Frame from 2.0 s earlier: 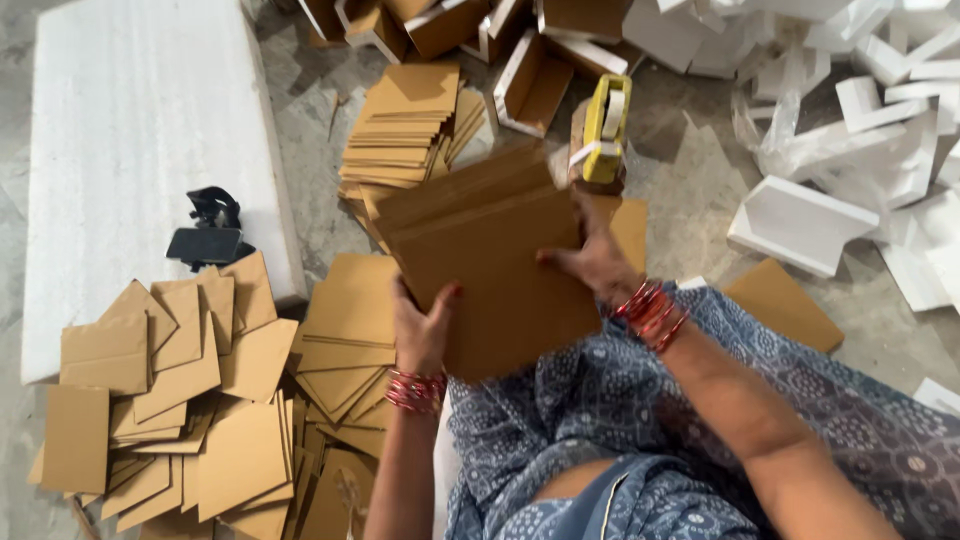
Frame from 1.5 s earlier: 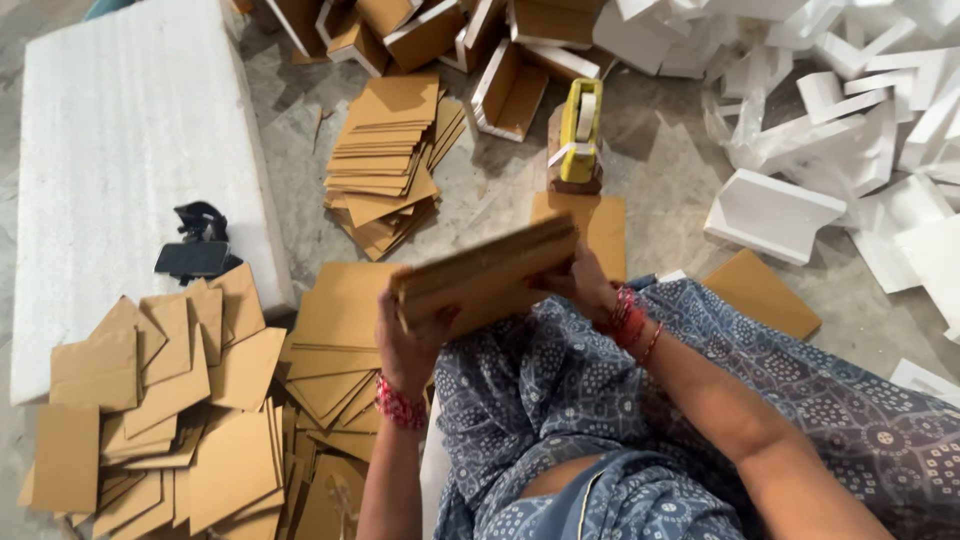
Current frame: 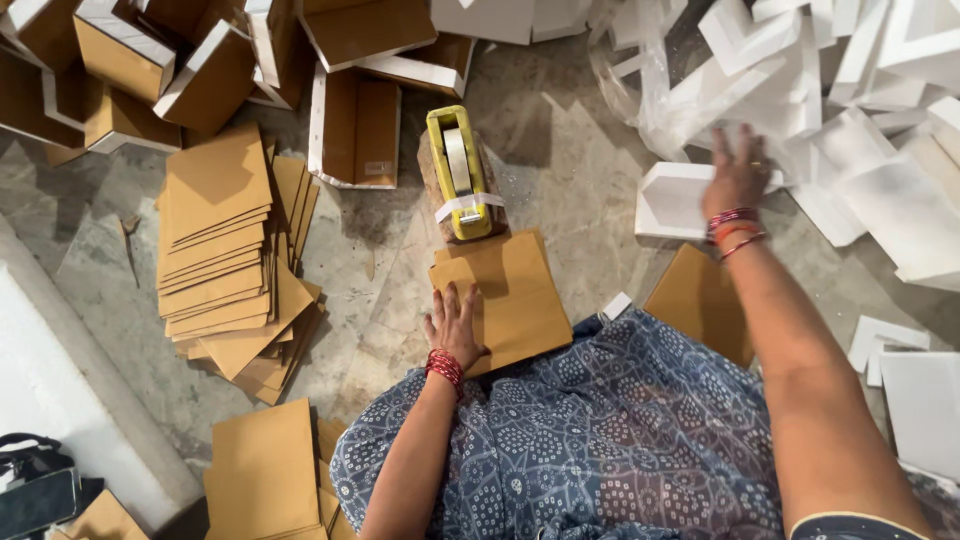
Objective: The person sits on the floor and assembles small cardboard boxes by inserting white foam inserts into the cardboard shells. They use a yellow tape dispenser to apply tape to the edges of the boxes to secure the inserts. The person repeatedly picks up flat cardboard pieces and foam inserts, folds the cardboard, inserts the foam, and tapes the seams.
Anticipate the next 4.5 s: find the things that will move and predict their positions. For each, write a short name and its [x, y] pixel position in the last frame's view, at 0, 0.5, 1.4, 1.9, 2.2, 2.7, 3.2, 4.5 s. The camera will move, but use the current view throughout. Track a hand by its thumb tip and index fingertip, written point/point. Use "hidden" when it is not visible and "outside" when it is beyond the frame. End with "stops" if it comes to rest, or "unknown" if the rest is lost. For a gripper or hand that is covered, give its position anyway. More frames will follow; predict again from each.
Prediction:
white L-shaped foam insert: [687, 202] [657, 223] [512, 348] [498, 323] [504, 313] [512, 303] [513, 302] [510, 278]
brown cardboard sheet: [502, 300] [502, 300] [501, 280] [493, 287] hidden hidden hidden hidden
brown cardboard sheet: [698, 303] [698, 303] [698, 303] [698, 303] [698, 303] [698, 303] [717, 310] [519, 333]
left hand: [490, 352]/[471, 282] [480, 345]/[460, 269] [457, 290]/[450, 262] [479, 300]/[470, 291] [487, 298]/[479, 273] stops
right hand: [713, 182]/[716, 136] [698, 223]/[692, 199] [546, 317]/[527, 312] [520, 290]/[501, 264] [520, 279]/[502, 255] [699, 330]/[714, 265] [691, 334]/[701, 267] [513, 317]/[509, 316]

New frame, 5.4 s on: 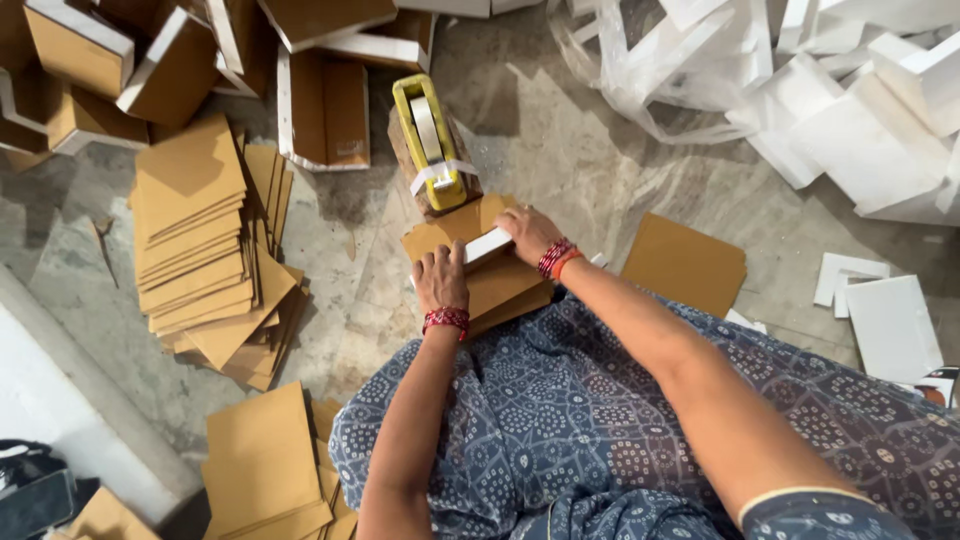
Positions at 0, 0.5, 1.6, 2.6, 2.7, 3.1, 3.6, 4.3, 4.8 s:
white L-shaped foam insert: [480, 249] [440, 268] [449, 263] [444, 262] [445, 271] [439, 265] [483, 245] [505, 238] [511, 233]
brown cardboard sheet: [495, 279] [468, 292] [473, 291] [475, 281] [476, 288] [475, 292] [490, 279] [502, 273] [526, 263]
left hand: [451, 269]/[457, 245] [468, 264]/[464, 244] [466, 268]/[464, 245] [469, 264]/[461, 242] [472, 266]/[465, 243] [475, 269]/[468, 247] [456, 267]/[443, 247] [478, 259]/[466, 236] [469, 261]/[463, 235]
right hand: [513, 234]/[495, 225] [477, 228]/[472, 215] [494, 265]/[505, 258] [491, 237]/[498, 233] [497, 241]/[503, 236] [484, 241]/[476, 231] [481, 219]/[486, 194] [445, 177]/[454, 180] [483, 275]/[485, 276]

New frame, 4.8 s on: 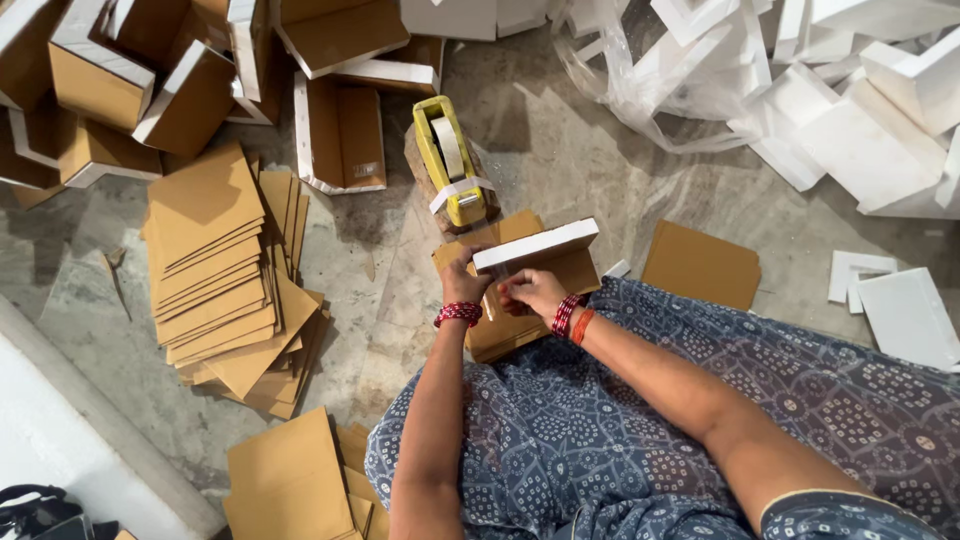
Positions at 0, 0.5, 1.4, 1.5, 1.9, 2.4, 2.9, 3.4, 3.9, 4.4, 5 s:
white L-shaped foam insert: [534, 245] [538, 253] [546, 246] [543, 250] [553, 255] [541, 252] [470, 260] [458, 267] [460, 268] [460, 264] [459, 284]
brown cardboard sheet: hidden hidden hidden hidden hidden hidden [459, 252] [489, 290] [478, 303] [481, 296] [488, 307]
brown cardboard sheet: [552, 273] [558, 278] [537, 288] [532, 291] [532, 299] [540, 291] [491, 295] hidden hidden hidden hidden
left hand: [493, 272]/[487, 247] [501, 278]/[495, 254] [501, 274]/[495, 261] [496, 270]/[488, 255] [511, 280]/[502, 258] [506, 272]/[487, 257] [472, 265]/[470, 255] [479, 268]/[482, 240] [479, 271]/[481, 247] [478, 270]/[478, 248] [485, 282]/[478, 258]
right hand: [506, 286]/[507, 288] [506, 285]/[503, 282] [472, 226]/[483, 226] [474, 236]/[488, 231] [498, 247]/[508, 242] [535, 262]/[539, 242] [531, 273]/[533, 282] [468, 184]/[476, 190] [503, 280]/[505, 281] [504, 262]/[514, 257] [475, 249]/[484, 248]

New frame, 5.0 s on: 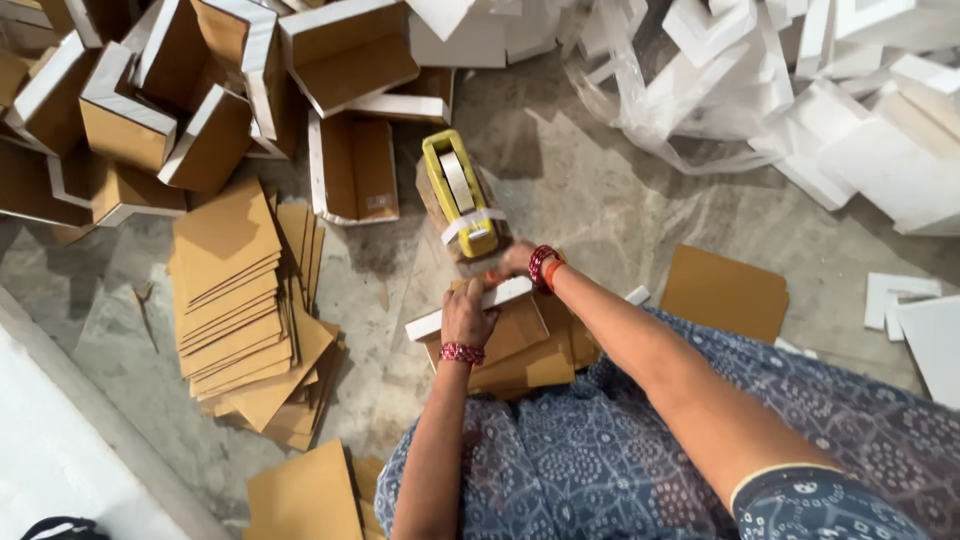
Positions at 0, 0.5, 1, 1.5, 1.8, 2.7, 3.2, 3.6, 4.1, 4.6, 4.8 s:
white L-shaped foam insert: [470, 307] [469, 297] [497, 275] [545, 260] [548, 248] [557, 256] [560, 250] [566, 259] [547, 358] hidden hidden
brown cardboard sheet: [499, 330] [502, 322] [510, 309] [547, 296] [562, 275] [546, 300] [543, 293] [555, 304] [594, 385] hidden hidden
clear plastic bag: [660, 112] [660, 112] [660, 112] [660, 112] [660, 112] [660, 112] [660, 112] [660, 112] [660, 112] [660, 112] [668, 95]
left hand: [496, 304]/[488, 280] [498, 301]/[489, 279] [466, 299]/[457, 274] [512, 287]/[502, 260] [508, 280]/[496, 258] [511, 287]/[497, 278] [508, 279]/[488, 269] [529, 290]/[506, 275] [476, 351]/[482, 314] [476, 326]/[432, 278] [478, 330]/[440, 278]
right hand: [486, 267]/[496, 264] [505, 268]/[502, 251] [542, 259]/[525, 244] [476, 203]/[485, 205] [514, 279]/[515, 282] [512, 258]/[518, 261] [496, 251]/[506, 250] [507, 250]/[518, 238] [573, 335]/[560, 328] [716, 62]/[712, 51] [692, 90]/[693, 84]

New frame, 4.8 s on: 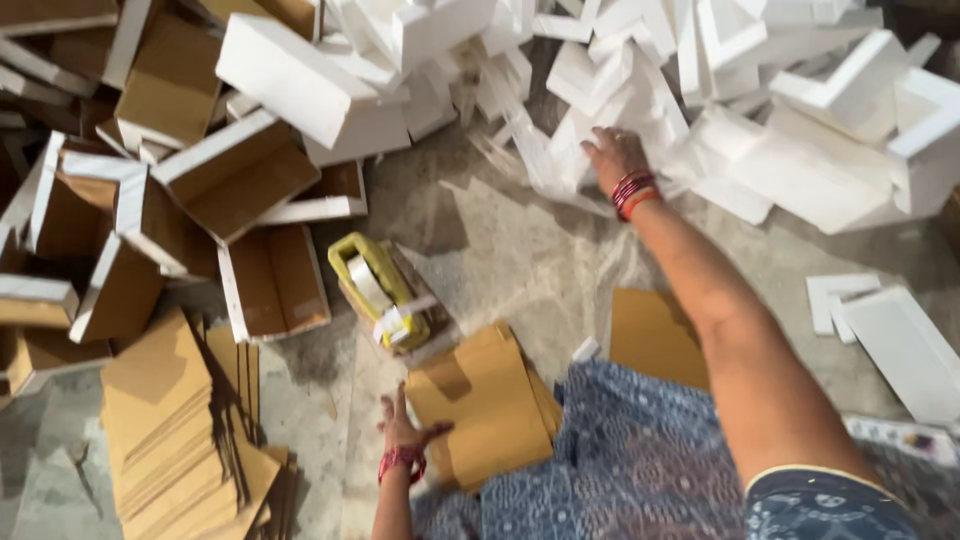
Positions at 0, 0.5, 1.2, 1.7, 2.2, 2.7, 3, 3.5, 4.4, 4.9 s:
clear plastic bag: [570, 158] [538, 199] [548, 246] stops
white L-shaped foam insert: [588, 138] [588, 138] [588, 138] [588, 138] [588, 138] [564, 152] [652, 145] [533, 437] [504, 464] [502, 485]
left hand: [450, 427]/[399, 381] [448, 422]/[398, 383] [463, 424]/[402, 376] [467, 421]/[406, 377] [461, 424]/[397, 378] [460, 427]/[406, 373] [463, 431]/[408, 372] [456, 435]/[424, 377] [448, 414]/[422, 381] [438, 395]/[417, 373]
right hand: [591, 147]/[590, 141] [604, 210]/[600, 206] [580, 234]/[574, 207] [472, 336]/[456, 301] [536, 339]/[514, 287] [568, 183]/[600, 134] [699, 144]/[682, 128] [570, 393]/[545, 376] [526, 419]/[512, 409] [532, 431]/[515, 429]

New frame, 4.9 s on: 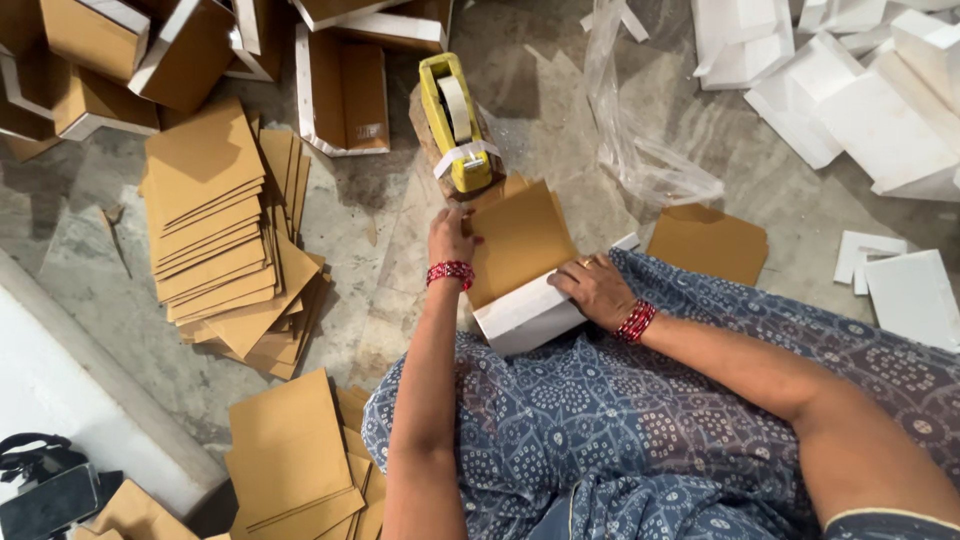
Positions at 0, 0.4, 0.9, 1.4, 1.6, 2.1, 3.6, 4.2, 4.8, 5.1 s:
white L-shaped foam insert: [530, 312] [514, 288] [512, 263] [517, 255] [504, 250] [505, 255] [510, 250] [521, 248] [521, 246] [509, 229]
brown cardboard sheet: [519, 240] [508, 223] [501, 223] hidden hidden hidden hidden hidden hidden hidden
brown cardboard sheet: [708, 246] [708, 246] [708, 246] [708, 246] [708, 246] [708, 246] [599, 245] [603, 255] [559, 294] [514, 275]
left hand: [479, 238]/[467, 211] [472, 233]/[472, 213] [491, 259]/[481, 233] [491, 257]/[483, 224] [468, 253]/[435, 215] [470, 256]/[456, 225] [485, 248]/[486, 221] [489, 248]/[491, 220] [489, 251]/[491, 221] [499, 242]/[492, 220]
right hand: [566, 280]/[552, 275] [548, 254]/[531, 238] [521, 232]/[509, 218] [527, 238]/[525, 211] [527, 232]/[524, 209] [528, 232]/[520, 211] [620, 195]/[608, 201] [624, 234]/[616, 204] [602, 263]/[594, 256] [539, 239]/[535, 239]

